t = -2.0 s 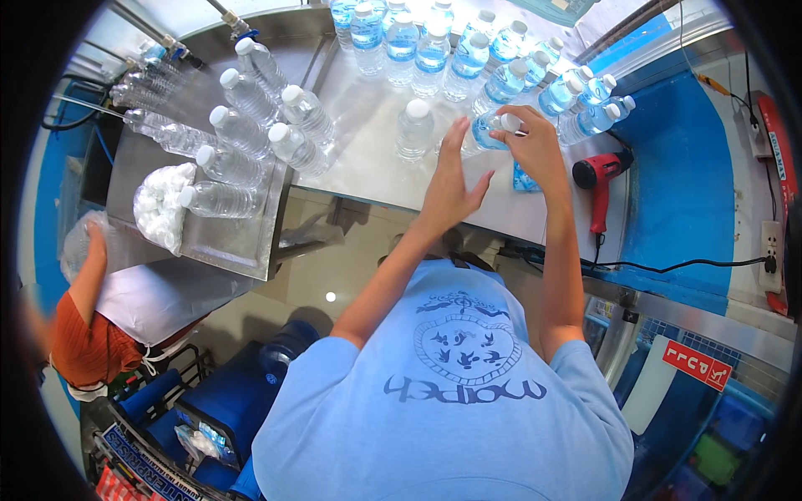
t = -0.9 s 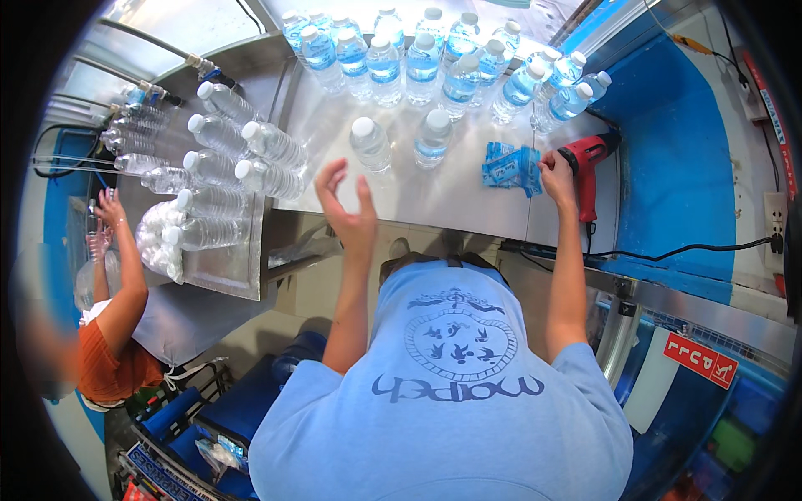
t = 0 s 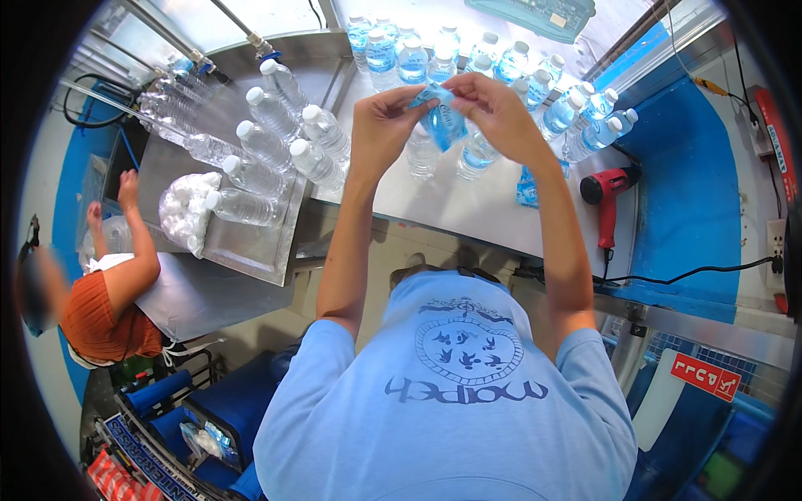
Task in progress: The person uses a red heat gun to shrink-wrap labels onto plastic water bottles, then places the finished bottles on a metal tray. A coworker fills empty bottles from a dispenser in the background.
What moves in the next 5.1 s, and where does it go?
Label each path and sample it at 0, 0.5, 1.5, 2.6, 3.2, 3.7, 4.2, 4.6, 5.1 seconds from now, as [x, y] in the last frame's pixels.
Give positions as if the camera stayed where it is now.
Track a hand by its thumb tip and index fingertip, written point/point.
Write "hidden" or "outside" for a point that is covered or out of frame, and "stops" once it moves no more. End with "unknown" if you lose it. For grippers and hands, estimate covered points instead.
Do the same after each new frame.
clear water bottle with white cap: [326, 132] [326, 132] [326, 132] [480, 196] stops
blue plastic label sleeve: [440, 115] [428, 105] hidden [423, 153] stops
blue plastic label sleeve: hidden hidden hidden hidden [560, 185] [501, 165] [496, 174] [496, 166] [490, 181]
left hand: [436, 106]/[432, 87] [426, 125]/[425, 83] [428, 170]/[413, 142] [476, 219]/[461, 179] [466, 212]/[446, 173] [489, 180]/[501, 148] [487, 181]/[495, 162] [482, 186]/[489, 165] [488, 199]/[483, 153]
right hand: [451, 104]/[449, 95] [446, 106]/[439, 101] [333, 120]/[320, 102] [502, 191]/[501, 173] [555, 192]/[563, 185] [515, 171]/[514, 156] [516, 176]/[515, 173] [517, 180]/[510, 178] [508, 195]/[511, 191]

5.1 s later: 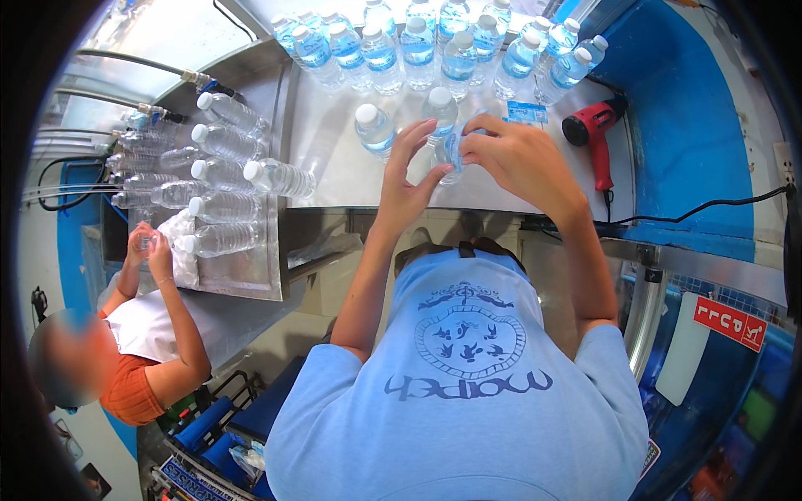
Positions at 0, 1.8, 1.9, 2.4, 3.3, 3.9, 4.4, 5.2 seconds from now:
clear water bottle with white cap: [222, 239] [219, 239] [223, 244] [292, 176] [295, 169] stops
clear water bottle with white cap: [228, 143] [228, 143] [236, 144] [276, 113] [315, 97] stops
clear water bottle with white cap: [227, 207] [227, 207] [227, 207] [227, 207] [216, 209] [344, 199] [362, 161] [354, 174]
left hand: [454, 169]/[435, 122] [230, 219]/[204, 232] [235, 223]/[209, 235] [313, 167]/[279, 163] [231, 189]/[206, 201] [368, 190]/[323, 180] [386, 158]/[337, 151] [465, 193]/[427, 166]
right hand: [472, 161]/[474, 157] [266, 129]/[253, 114] [215, 135]/[198, 128] [263, 87]/[251, 83] [415, 39]/[392, 24] [530, 145]/[535, 140] [529, 137]/[535, 125] [523, 133]/[531, 129]

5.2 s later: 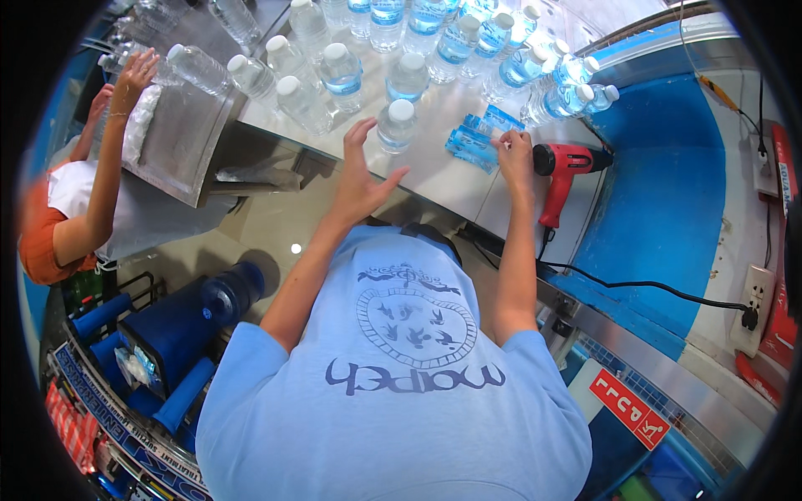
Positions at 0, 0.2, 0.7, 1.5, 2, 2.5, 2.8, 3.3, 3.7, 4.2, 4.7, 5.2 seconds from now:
blue plastic label sleeve: [500, 132] [501, 133] [476, 155] [391, 113] [342, 44] [293, 85] [293, 88] [302, 99] [309, 109] [317, 108] stops
blue plastic label sleeve: hidden hidden hidden hidden hidden hidden hidden [497, 117] [501, 125] [543, 107] [236, 66] [255, 64]
left hand: [401, 166]/[375, 125] [404, 151]/[370, 113] [485, 178]/[485, 159] [391, 105]/[394, 89] [332, 56]/[339, 41] [282, 82]/[295, 81] [296, 99]/[287, 76] [321, 121]/[292, 85] [325, 124]/[303, 92] [344, 118]/[306, 91] [212, 66]/[226, 46] [231, 64]/[244, 57]
right hand: [493, 141]/[502, 141] [501, 141]/[505, 142] [499, 169]/[495, 173] [430, 106]/[428, 104] [365, 43]/[370, 40] [290, 71]/[311, 69] [289, 85]/[315, 83] [518, 109]/[517, 98] [508, 133]/[513, 124] [561, 115]/[559, 96] [235, 57]/[225, 28] [260, 47]/[253, 47]

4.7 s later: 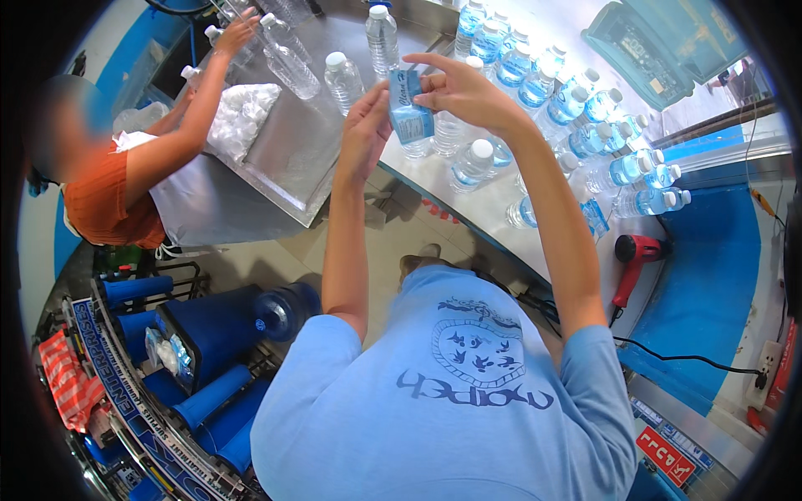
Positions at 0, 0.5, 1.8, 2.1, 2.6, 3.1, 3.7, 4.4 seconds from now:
clear water bottle with white cap: [451, 133] [451, 133] [451, 133] [451, 133] [442, 115] [490, 82] [608, 275] [595, 277]
clear water bottle with white cap: [415, 140] [415, 140] [404, 119] [423, 123] stops
blue plastic label sleeve: [409, 105] [412, 105] [404, 124] [422, 126] stops
blue plastic label sleeve: hidden hidden hidden hidden [598, 223] [594, 219] [624, 268] [608, 256]
left hand: [387, 96]/[397, 78] [391, 98]/[400, 93] [421, 139]/[395, 106] [409, 118]/[392, 88] [451, 108]/[441, 90] [485, 53]/[482, 36] [617, 279]/[624, 263] [602, 274]/[611, 252]
right hand: [422, 99]/[408, 61] [427, 93]/[417, 89] [589, 239]/[598, 226] [573, 232]/[580, 219] [597, 229]/[603, 224] [598, 225]/[601, 225] [630, 267]/[633, 266] [619, 253]/[622, 249]

